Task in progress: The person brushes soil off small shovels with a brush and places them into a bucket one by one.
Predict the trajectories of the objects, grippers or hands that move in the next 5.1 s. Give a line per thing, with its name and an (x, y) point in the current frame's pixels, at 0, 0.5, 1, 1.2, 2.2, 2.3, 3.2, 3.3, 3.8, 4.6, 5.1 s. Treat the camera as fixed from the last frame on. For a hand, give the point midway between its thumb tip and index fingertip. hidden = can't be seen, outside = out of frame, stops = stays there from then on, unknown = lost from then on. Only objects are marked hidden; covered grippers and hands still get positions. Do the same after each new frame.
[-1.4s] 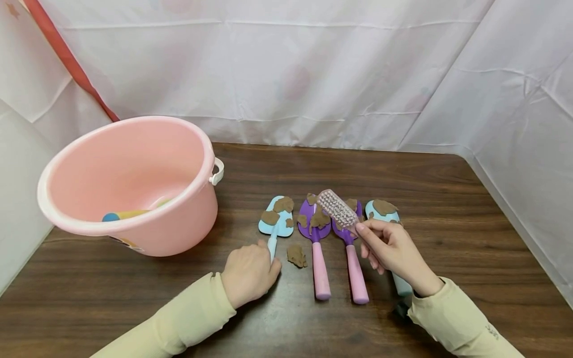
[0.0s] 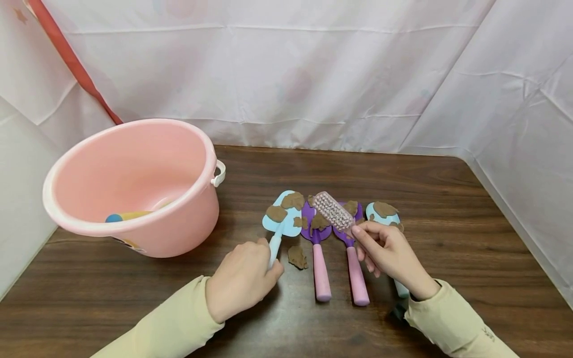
light blue triangular shovel: (278, 235) (286, 239) (290, 245) (290, 247) (291, 245) (290, 245) (291, 246) (291, 246) (291, 248) (293, 248) (296, 255)
pink scrub brush: (344, 222) (339, 224) (322, 236) (317, 242) (321, 233) (321, 231) (330, 224) (331, 223) (336, 218) (333, 218) (305, 239)
left hand: (262, 264) (267, 272) (272, 277) (272, 278) (272, 278) (272, 278) (272, 278) (272, 279) (272, 280) (273, 282) (278, 285)
right hand: (346, 237) (342, 241) (327, 242) (321, 247) (324, 242) (325, 241) (333, 235) (333, 233) (339, 230) (336, 232) (309, 249)

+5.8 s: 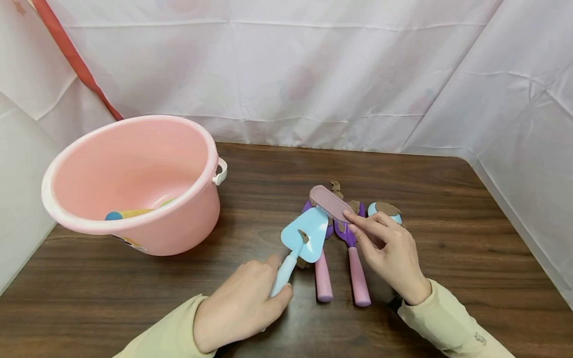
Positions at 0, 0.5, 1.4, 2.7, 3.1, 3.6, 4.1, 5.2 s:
pink scrub brush: (342, 211) (316, 237) (342, 212) (337, 213) (323, 228) (323, 237) (339, 220) (345, 220)
right hand: (343, 224) (323, 248) (344, 227) (338, 228) (327, 243) (327, 252) (340, 236) (348, 236)

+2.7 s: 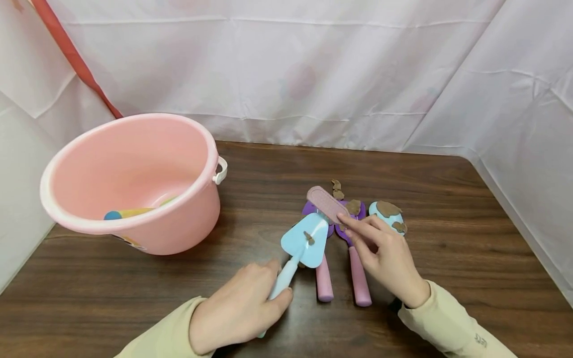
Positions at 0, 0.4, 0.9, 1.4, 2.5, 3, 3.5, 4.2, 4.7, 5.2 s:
light blue triangular shovel: (295, 260) (292, 257) (290, 257) (291, 256) (291, 257) (287, 255) (289, 254) (282, 243) stops
pink scrub brush: (338, 213) (323, 228) (324, 237) (340, 220) (346, 220) (328, 251) (329, 247) (326, 261) (337, 234) (338, 234)
left hand: (275, 294) (273, 290) (273, 288) (270, 290) (270, 291) (270, 287) (270, 287) (265, 273) stops
right hand: (338, 228) (328, 244) (327, 252) (341, 236) (349, 236) (337, 262) (334, 261) (332, 273) (343, 246) (340, 247)

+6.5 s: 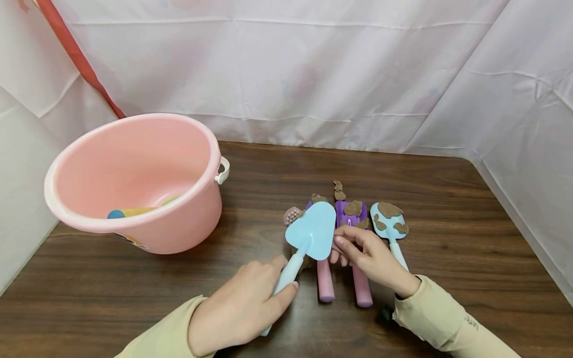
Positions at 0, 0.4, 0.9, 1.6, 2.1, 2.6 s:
pink scrub brush: (335, 240) (336, 234) (343, 212) (288, 234) (295, 226) (303, 218)
left hand: (282, 288) (280, 290) (279, 293) (287, 294) (286, 298) (285, 303)
right hand: (326, 247) (331, 240) (346, 227) (321, 254) (326, 251) (332, 246)

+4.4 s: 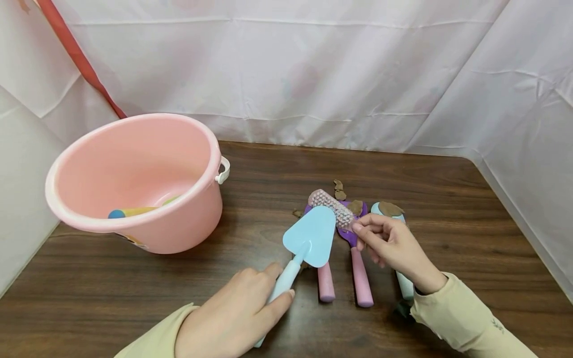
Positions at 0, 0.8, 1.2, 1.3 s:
light blue triangular shovel: (299, 259) (291, 248) (284, 242) (277, 236)
left hand: (279, 297) (271, 288) (264, 281) (260, 277)
right hand: (348, 233) (351, 221) (350, 227) (351, 229)

